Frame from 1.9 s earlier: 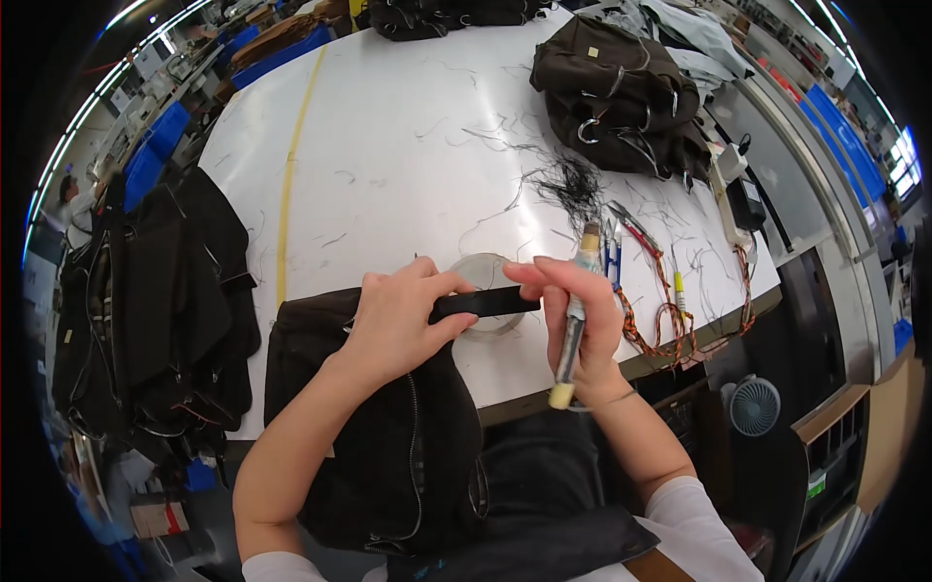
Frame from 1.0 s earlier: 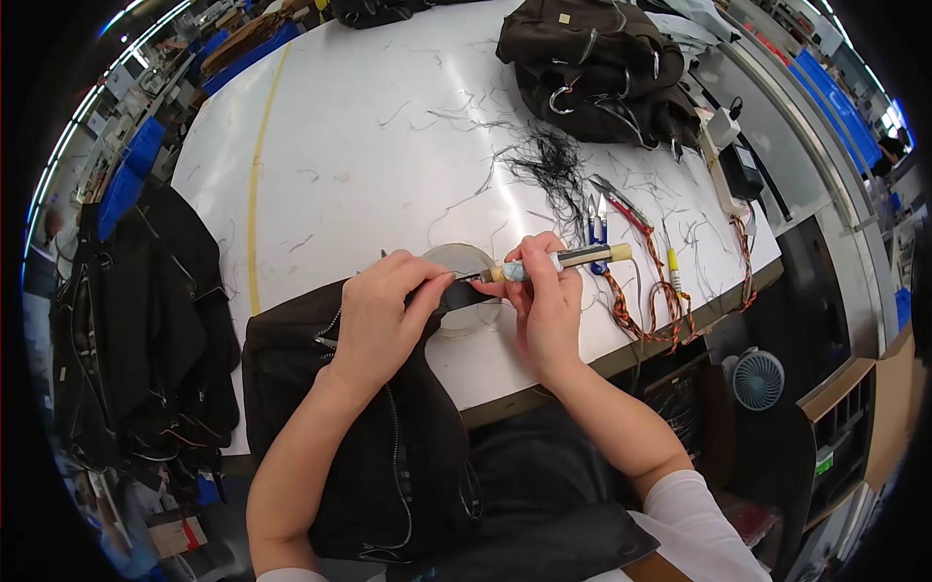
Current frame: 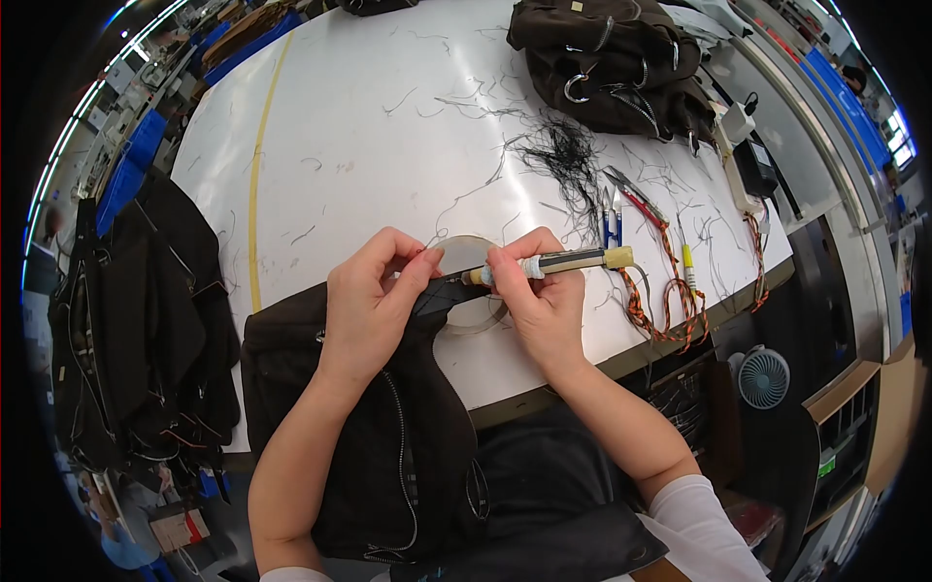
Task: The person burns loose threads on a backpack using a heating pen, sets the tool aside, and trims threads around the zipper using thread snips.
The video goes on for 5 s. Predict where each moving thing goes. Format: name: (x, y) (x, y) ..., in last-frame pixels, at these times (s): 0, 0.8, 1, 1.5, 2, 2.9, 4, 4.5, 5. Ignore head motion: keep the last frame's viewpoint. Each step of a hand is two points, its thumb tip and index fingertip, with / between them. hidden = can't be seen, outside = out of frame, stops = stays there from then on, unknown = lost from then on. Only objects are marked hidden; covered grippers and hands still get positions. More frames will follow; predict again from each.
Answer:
dark backpack with plaid lining: (367, 426) (357, 429) (358, 428) (356, 429) (357, 426) (357, 427) (363, 423) (364, 423) (358, 449)
heating pen: (546, 266) (505, 259) (506, 259) (519, 245) (517, 251) (505, 259) (537, 247) (535, 248) (595, 225)
left hand: (431, 254)/(425, 263) (394, 242)/(392, 255) (394, 243)/(391, 256) (384, 267)/(383, 257) (396, 307)/(384, 297) (394, 289)/(380, 283) (442, 263)/(426, 272) (438, 260)/(425, 270) (374, 371)/(378, 358)
right hand: (492, 253)/(499, 267) (449, 260)/(455, 262) (444, 262)/(454, 264) (474, 239)/(478, 254) (466, 248)/(468, 262) (448, 260)/(459, 270) (490, 236)/(496, 255) (490, 234)/(496, 254) (584, 195)/(539, 198)

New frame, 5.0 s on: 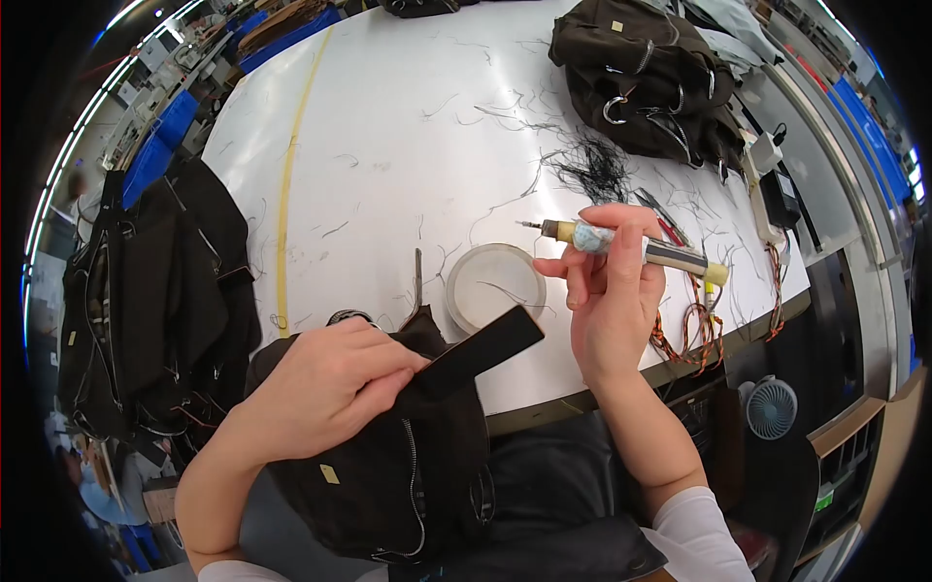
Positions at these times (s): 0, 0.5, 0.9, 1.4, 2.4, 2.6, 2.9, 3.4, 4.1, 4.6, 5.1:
dark backpack with plaid lining: (379, 444) (377, 449) (376, 447) (383, 460) (390, 434) (387, 432) (386, 432) (392, 426) (391, 428) stops
heating pen: (629, 247) (420, 243) (571, 316) (590, 316) (611, 305) (585, 274) (577, 277) (565, 284) stops
left hand: (403, 370)/(407, 357) (435, 391)/(422, 355) (409, 437)/(421, 402) (454, 373)/(429, 346) (475, 321)/(461, 306) (470, 308)/(459, 304) (439, 286)/(435, 290) (437, 284)/(437, 291) (443, 286)/(441, 292) (443, 285)/(443, 293) (421, 300)/(413, 268)
right hand: (621, 218)/(578, 217) (402, 256)/(408, 231) (532, 301)/(535, 288) (530, 296)/(557, 291) (580, 283)/(561, 231) (572, 252)/(530, 238) (551, 253)/(542, 274) (511, 276)/(521, 285) (533, 269)/(534, 285) (516, 275)/(525, 294) (529, 267)/(532, 284)

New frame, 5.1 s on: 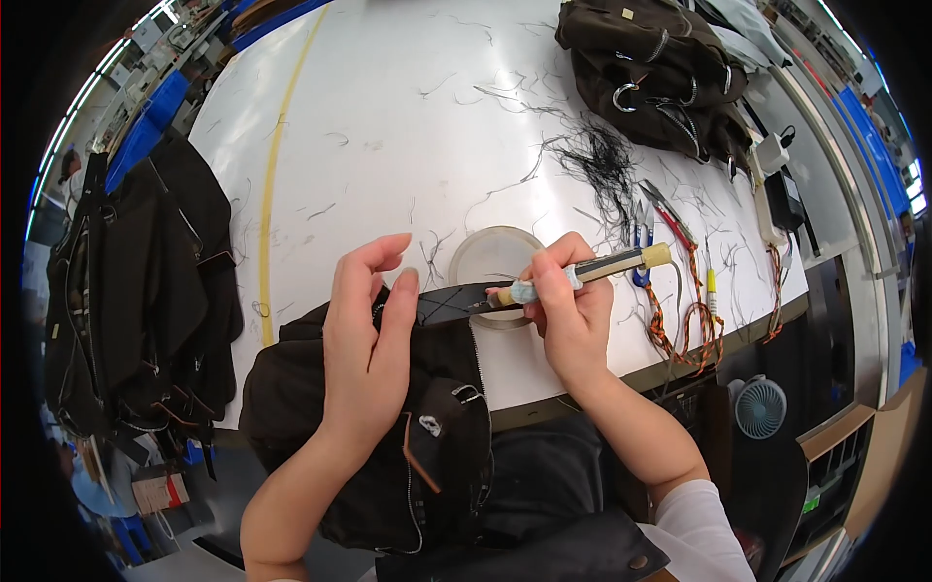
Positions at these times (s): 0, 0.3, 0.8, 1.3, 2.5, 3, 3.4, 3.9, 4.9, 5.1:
dark backpack with plaid lining: (373, 434) (365, 428) (364, 423) (364, 421) (366, 425) (366, 424) (367, 424) (366, 424) (372, 438) (386, 451)
heating pen: (577, 275) (563, 263) (554, 274) (540, 285) (539, 281) (528, 285) (530, 283) (526, 284) (595, 275) (747, 308)
left hand: (413, 292)/(405, 256) (427, 347)/(402, 300) (414, 335)/(410, 321) (405, 324)/(399, 321) (407, 296)/(406, 306) (411, 295)/(407, 307) (401, 291)/(403, 304) (395, 288)/(402, 301) (395, 303)/(399, 282) (382, 303)/(381, 269)
right hand: (533, 259)/(535, 278) (525, 241)/(521, 271) (526, 250)/(522, 279) (487, 277)/(495, 294) (487, 272)/(495, 289) (470, 282)/(483, 293) (473, 279)/(483, 289) (465, 284)/(480, 292) (592, 243)/(570, 275) (755, 280)/(729, 293)

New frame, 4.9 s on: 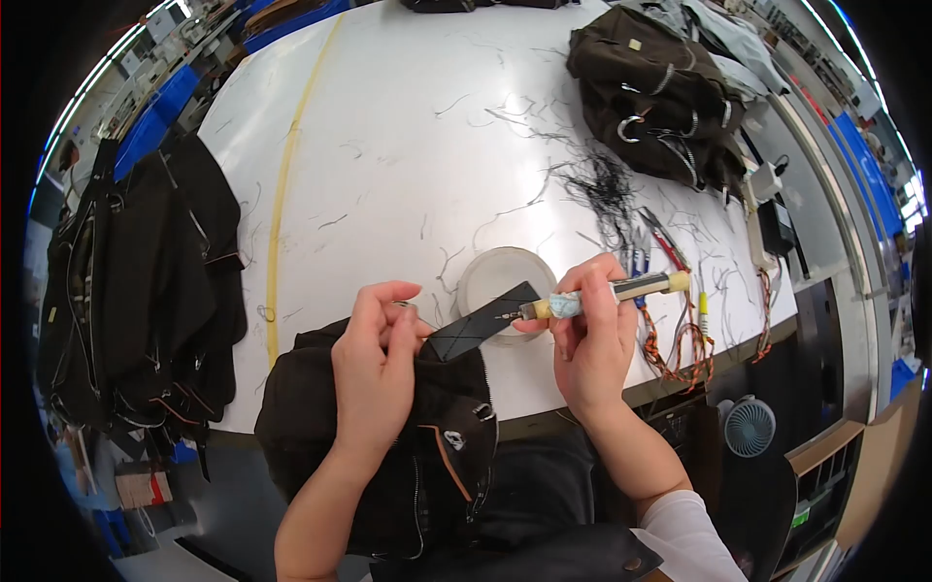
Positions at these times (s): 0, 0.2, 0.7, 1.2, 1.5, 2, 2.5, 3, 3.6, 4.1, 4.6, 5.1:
dark backpack with plaid lining: (382, 444) (395, 457) (450, 454) (239, 328) (284, 373) (352, 404) (321, 421) (317, 419) (295, 411) (313, 404) stops
heating pen: (600, 295) (735, 326) (823, 290) (770, 227) hidden hidden hidden hidden hidden hidden hidden hidden
blue thread snips: (639, 262) (639, 262) (639, 262) (639, 262) (639, 262) (639, 262) (653, 271) (594, 413) (466, 412) (475, 435) (481, 469) (471, 464)
left hand: (409, 315)/(414, 296) (398, 314)/(398, 282) (459, 420)/(429, 355) (209, 383)/(191, 337) (236, 252)/(229, 227) (356, 298)/(344, 231) (442, 486)/(472, 426) (371, 471)/(397, 466) (399, 467)/(397, 455) (425, 446)/(425, 445) (411, 438)/(408, 442) (414, 439)/(412, 445)
right hand: (599, 267)/(577, 294) (743, 301)/(720, 313) (827, 275)/(815, 269) (774, 223)/(768, 221) (761, 213)/(754, 215) (816, 223)/(808, 233) (645, 282)/(664, 260) (563, 428)/(569, 420) (430, 445)/(442, 429) (448, 445)/(463, 437) (474, 478)/(482, 456) (463, 471)/(471, 453)

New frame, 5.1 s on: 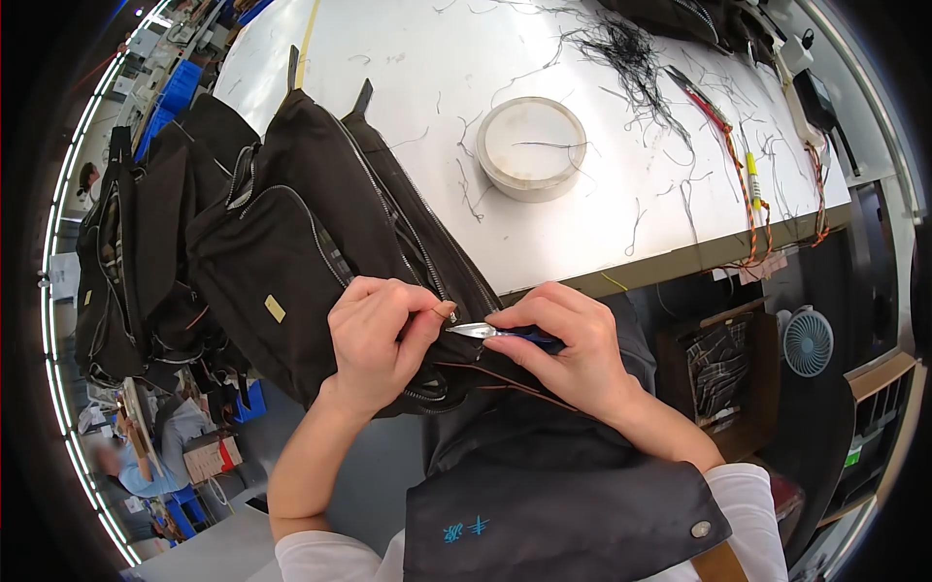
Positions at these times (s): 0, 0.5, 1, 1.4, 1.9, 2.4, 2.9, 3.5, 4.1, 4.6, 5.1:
dark backpack with plaid lining: (323, 262) (327, 260) (324, 261) (324, 261) (312, 268) (280, 294) (271, 263) (310, 286) (309, 285) stops
blue thread snips: (505, 335) (514, 331) (541, 317) (614, 249) (500, 222) (380, 247) (406, 254) (536, 251) (506, 238) (496, 280) (488, 283)
left hand: (436, 304)/(432, 309) (446, 300)/(433, 305) (446, 266)/(444, 270) (446, 271)/(440, 243) (468, 349)/(440, 295) (346, 391)/(324, 329) (317, 335)/(313, 324) (446, 352)/(442, 332) (408, 289)/(407, 293) stops
right hand: (495, 342)/(503, 318) (505, 340)/(509, 317) (536, 315)/(547, 296) (606, 272)/(613, 249) (480, 235)/(484, 240) (344, 313)/(338, 284) (364, 294)/(354, 264) (480, 295)/(484, 258) (470, 264)/(484, 254) (486, 298)/(491, 270) (483, 296)/(486, 271)

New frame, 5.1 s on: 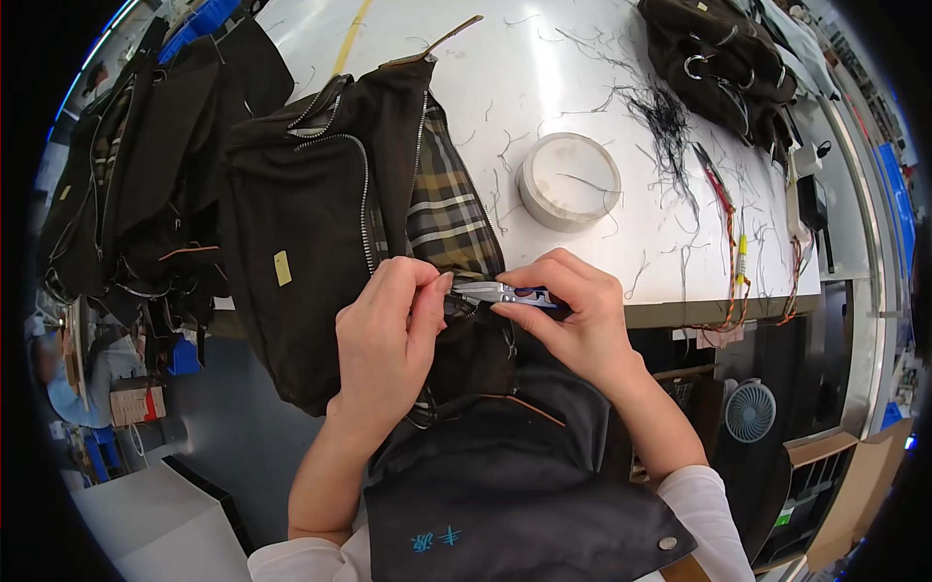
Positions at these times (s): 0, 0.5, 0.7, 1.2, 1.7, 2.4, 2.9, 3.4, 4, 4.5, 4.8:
dark backpack with plaid lining: (354, 244) (364, 243) (365, 243) (362, 246) (366, 251) (360, 244) (371, 247) (386, 236) (393, 233) (388, 213) (388, 215)
blue thread snips: (510, 294) (581, 275) (578, 282) (512, 303) (564, 277) (531, 303) (626, 363) (547, 361) (537, 339) (557, 315) (551, 303)
left hand: (437, 278)/(432, 286) (450, 317)/(475, 287) (451, 306)/(464, 295) (445, 292)/(445, 284) (496, 266)/(510, 229) (448, 341)/(453, 310) (411, 245)/(412, 233) (499, 374)/(516, 332) (467, 367)/(505, 332) (472, 324)/(492, 296) (470, 338)/(494, 303)
right hand: (505, 305)/(515, 282) (569, 284)/(584, 262) (557, 295)/(572, 272) (507, 315)/(516, 289) (520, 301)/(530, 263) (526, 316)/(544, 294) (571, 379)/(595, 337) (518, 368)/(521, 363) (519, 342)/(530, 309) (522, 326)/(533, 301) (519, 307)/(526, 305)

